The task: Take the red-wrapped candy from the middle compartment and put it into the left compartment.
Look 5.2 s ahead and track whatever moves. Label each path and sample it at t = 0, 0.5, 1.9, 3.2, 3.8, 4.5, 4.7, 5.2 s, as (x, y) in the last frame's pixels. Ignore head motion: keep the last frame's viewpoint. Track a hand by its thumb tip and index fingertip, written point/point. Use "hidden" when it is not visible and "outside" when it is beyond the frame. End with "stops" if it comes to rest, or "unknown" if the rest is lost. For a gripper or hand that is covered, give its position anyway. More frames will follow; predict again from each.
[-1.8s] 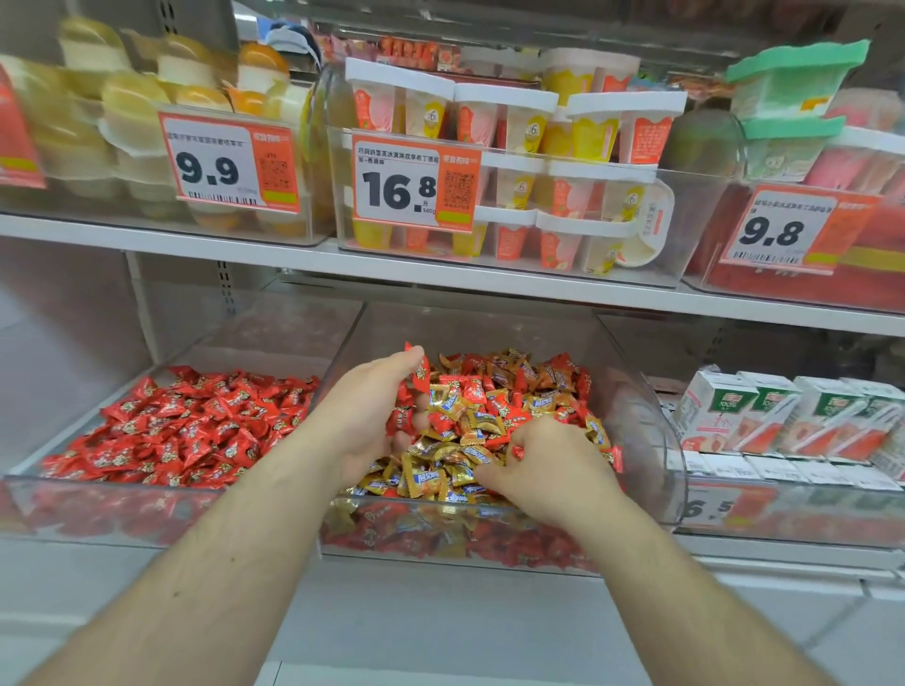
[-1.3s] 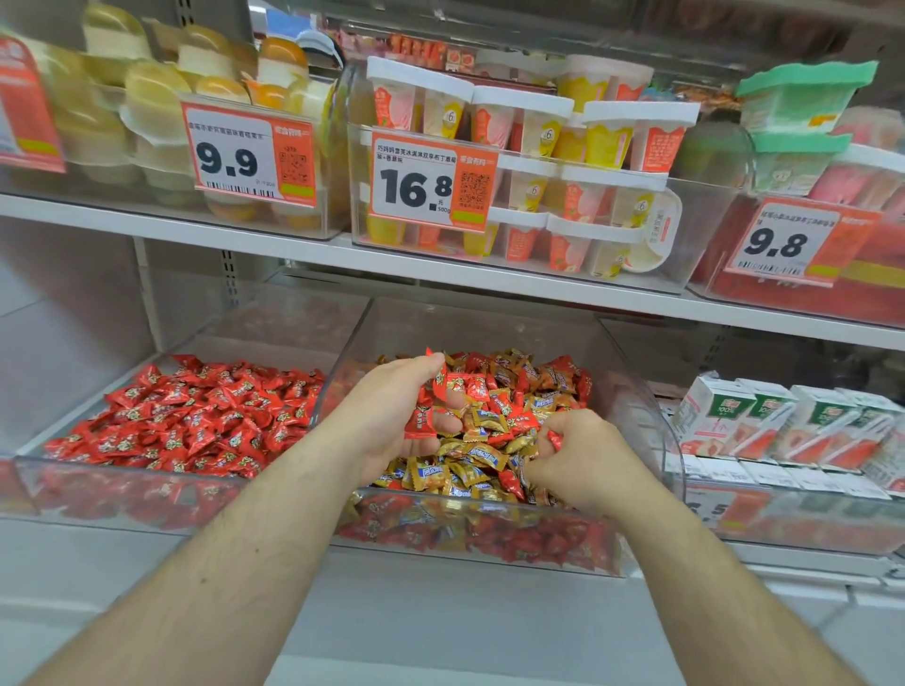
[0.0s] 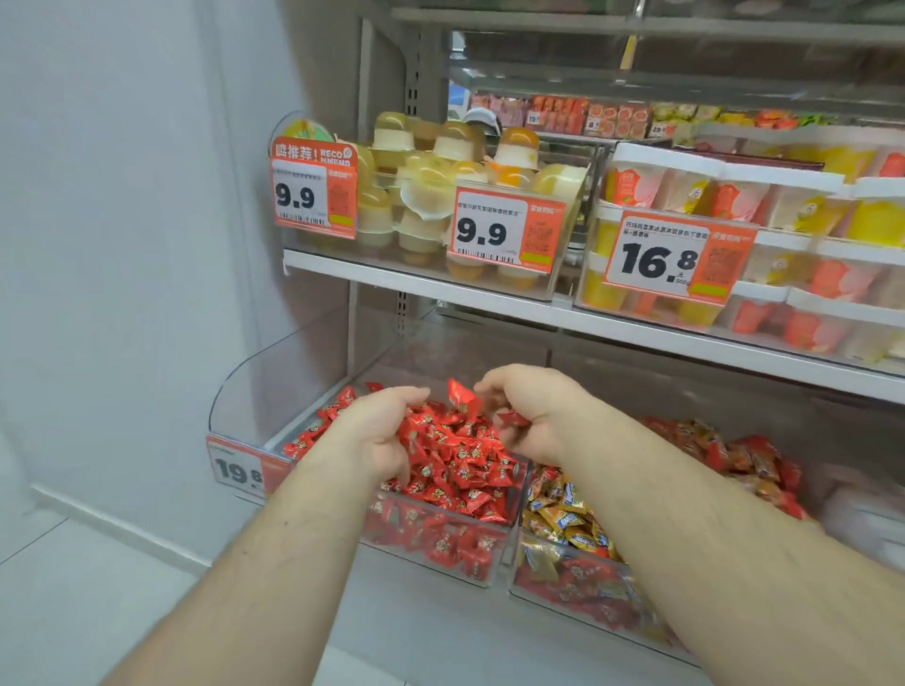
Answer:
handful of red-wrapped candies: hidden hidden hidden (654, 431) (609, 473) (579, 415) (478, 399) hidden
handful of red-wrapped candies: hidden hidden hidden (808, 514) (788, 519) (741, 484) (623, 448) hidden
left hand: (430, 399)/(439, 412) (448, 382)/(451, 377) (611, 453)/(641, 457) (642, 424)/(654, 431) (607, 516)/(597, 479) (581, 418)/(577, 425) (489, 386)/(491, 390) (424, 416)/(417, 375)
right hand: (475, 396)/(479, 395) (518, 379)/(506, 386) (820, 525)/(778, 521) (790, 498)/(792, 492) (762, 528)/(751, 515) (718, 456)/(682, 450) (612, 419)/(584, 425) (494, 365)/(506, 403)

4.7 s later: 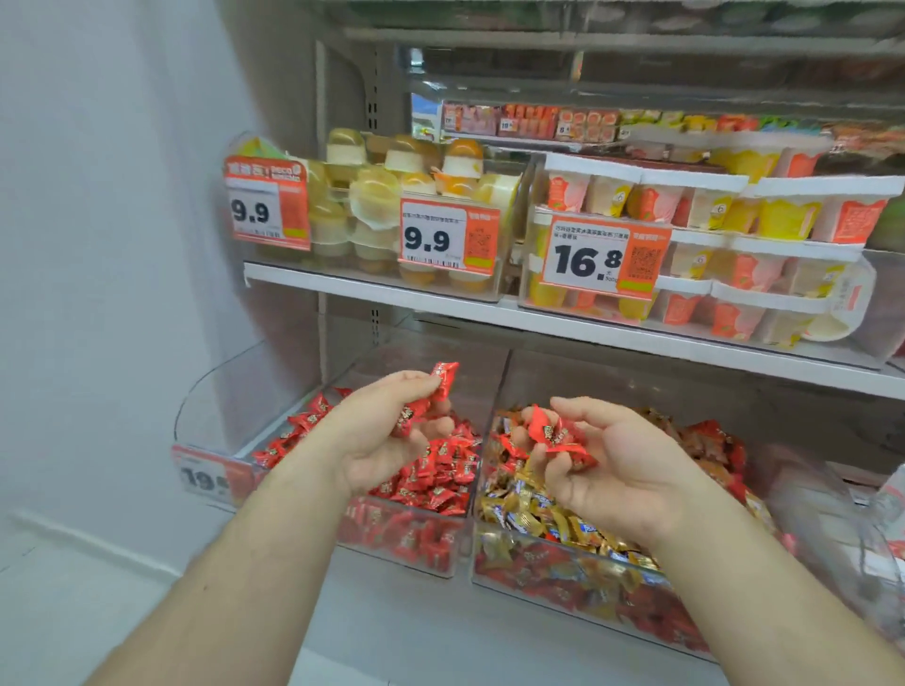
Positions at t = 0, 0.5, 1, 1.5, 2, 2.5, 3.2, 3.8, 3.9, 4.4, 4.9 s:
handful of red-wrapped candies: hidden hidden hidden hidden hidden hidden hidden (628, 478) (642, 480) (627, 462) (612, 443)
handful of red-wrapped candies: hidden hidden hidden hidden hidden hidden (757, 531) (772, 531) (775, 531) (789, 531) (714, 535)
left hand: (438, 384)/(438, 388) (382, 416)/(377, 378) (519, 410)/(540, 389) (576, 464)/(593, 444) (584, 470)/(593, 454) (647, 477)/(665, 476) (731, 571)/(753, 552) (617, 470)/(660, 449) (640, 461)/(669, 472) (678, 537)/(665, 533) (619, 431)/(626, 433)
right hand: (544, 409)/(522, 416) (441, 364)/(462, 401) (615, 395)/(583, 406) (618, 430)/(619, 435) (622, 408)/(606, 480) (717, 443)/(692, 527) (743, 534)/(731, 518) (710, 578)/(730, 565) (722, 573)/(738, 568) (773, 516)/(772, 513) (693, 558)/(713, 554)

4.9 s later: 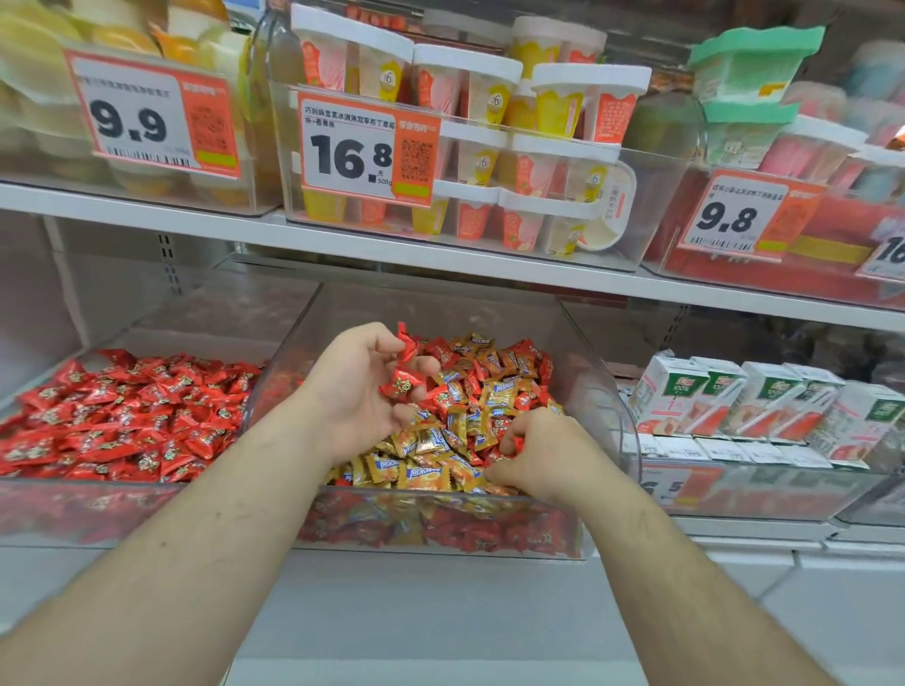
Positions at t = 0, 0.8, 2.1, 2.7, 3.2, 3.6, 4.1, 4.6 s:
handful of red-wrapped candies: (404, 371) (506, 423) (179, 339) hidden hidden hidden hidden hidden
handful of red-wrapped candies: (512, 446) (576, 366) (406, 373) hidden hidden hidden hidden hidden
left hand: (409, 357)/(421, 359) (518, 430)/(511, 414) (197, 306)/(215, 317) (39, 348)/(88, 364) (244, 312)/(254, 302) (438, 388)/(427, 358) (419, 396)/(413, 362) (389, 395)/(385, 360)
right hand: (494, 470)/(511, 463) (551, 371)/(567, 338) (379, 350)/(369, 359) (148, 311)/(207, 338) (275, 316)/(263, 325) (502, 340)/(503, 352) (486, 306)/(484, 335) (442, 327)/(429, 393)

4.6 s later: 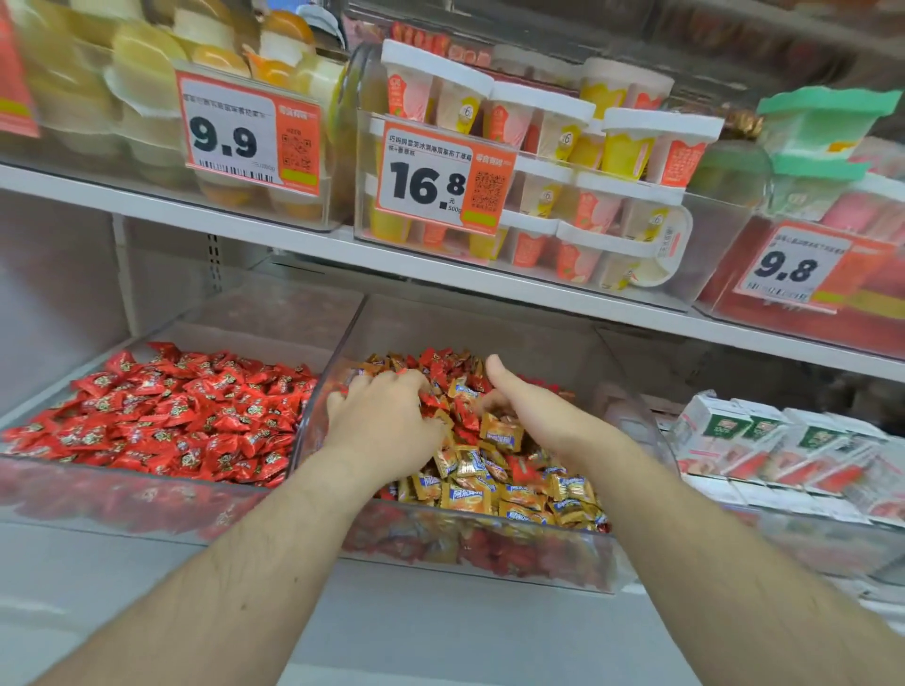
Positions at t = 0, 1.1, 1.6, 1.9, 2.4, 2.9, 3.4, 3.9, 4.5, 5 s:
handful of red-wrapped candies: hidden hidden hidden (497, 438) (492, 443) (436, 382) (496, 442) (474, 408) (437, 352) (165, 407)
handful of red-wrapped candies: hidden (590, 454) (489, 431) (539, 457) (629, 422) (489, 421) (578, 397) (611, 447) (533, 427) (269, 377)
left hand: (433, 412)/(429, 377) (435, 419)/(464, 409) (440, 389)/(469, 400) (472, 451)/(484, 458) (490, 445)/(507, 436) (455, 383)/(434, 392) (493, 437)/(506, 428) (485, 443)/(479, 445) (421, 344)/(411, 364) (199, 352)/(197, 364)
right hand: (490, 350)/(468, 413) (594, 466)/(572, 465) (481, 452)/(476, 443) (509, 482)/(553, 468) (596, 410)/(599, 418) (504, 432)/(477, 391) (562, 405)/(551, 363) (593, 422)/(580, 404) (516, 382)/(490, 390) (234, 339)/(226, 355)

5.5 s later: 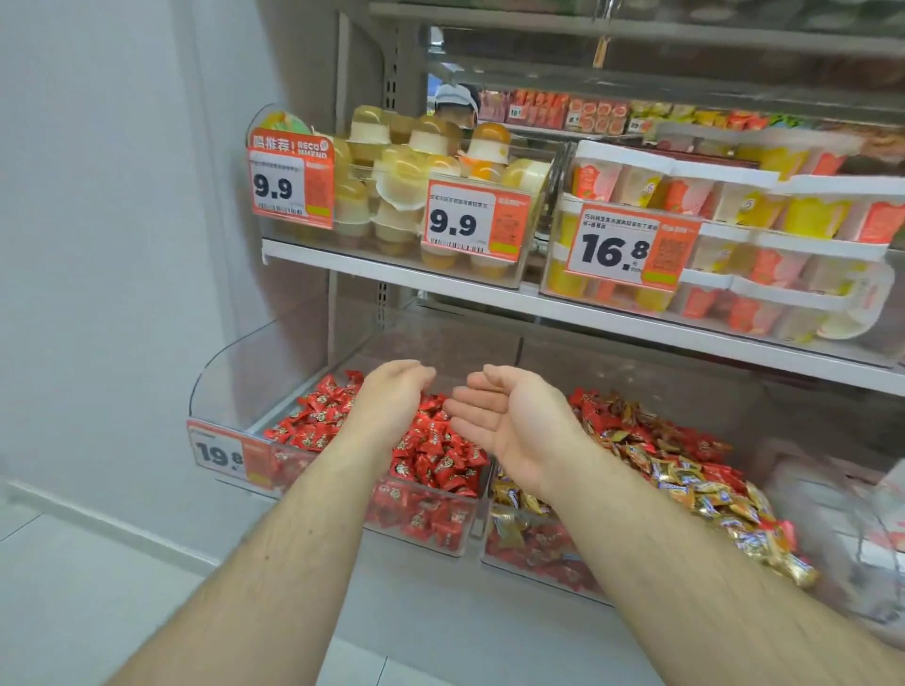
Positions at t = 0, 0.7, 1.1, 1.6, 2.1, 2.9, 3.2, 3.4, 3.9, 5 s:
handful of red-wrapped candies: hidden hidden hidden hidden hidden (624, 498) (616, 443) (655, 492) (610, 441) (590, 409)
handful of red-wrapped candies: hidden hidden hidden hidden hidden (723, 513) (747, 488) (718, 499) (740, 479) (716, 470)
left hand: (432, 368)/(431, 361) (667, 472)/(655, 441) (673, 490)/(634, 443) (654, 504)/(601, 425) (616, 491)/(584, 413) (634, 510)/(645, 491) (611, 453)/(625, 447) (647, 502)/(646, 487) (646, 440)/(620, 467) (617, 414)/(599, 416)
right hand: (479, 374)/(466, 383) (757, 449)/(769, 493) (700, 419)/(705, 452) (677, 388)/(670, 433) (681, 376)/(622, 433) (729, 533)/(703, 479) (770, 504)/(735, 485) (740, 503)/(711, 486) (743, 469)/(737, 461) (678, 470)/(722, 483)

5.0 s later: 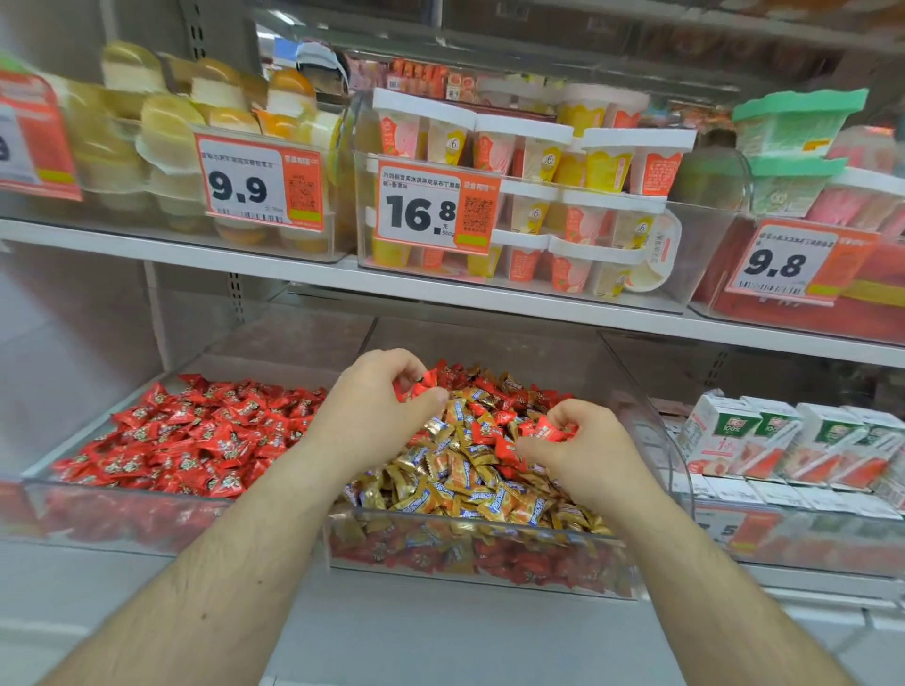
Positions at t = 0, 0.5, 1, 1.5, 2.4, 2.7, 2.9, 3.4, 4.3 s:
handful of red-wrapped candies: (419, 386) (245, 391) (224, 413) hidden hidden hidden hidden hidden hidden
handful of red-wrapped candies: (544, 430) (314, 387) (275, 419) hidden hidden hidden hidden hidden hidden
handful of red-wrapped candies: hidden hidden hidden hidden (623, 451) (539, 433) (525, 435) (552, 438) (574, 431)
left hand: (446, 388)/(428, 392) (248, 392)/(254, 402) (232, 426)/(237, 383) (423, 413)/(441, 391) (434, 398)/(474, 376) (432, 384)/(446, 375) (397, 415)/(421, 409) (434, 454)/(423, 428) (433, 439)/(436, 427)
right hand: (512, 436)/(550, 442) (285, 404)/(302, 398) (244, 432)/(248, 400) (495, 415)/(492, 418) (606, 440)/(614, 430) (542, 431)/(542, 418) (526, 448)/(533, 449) (555, 414)/(534, 411) (567, 403)/(558, 405)

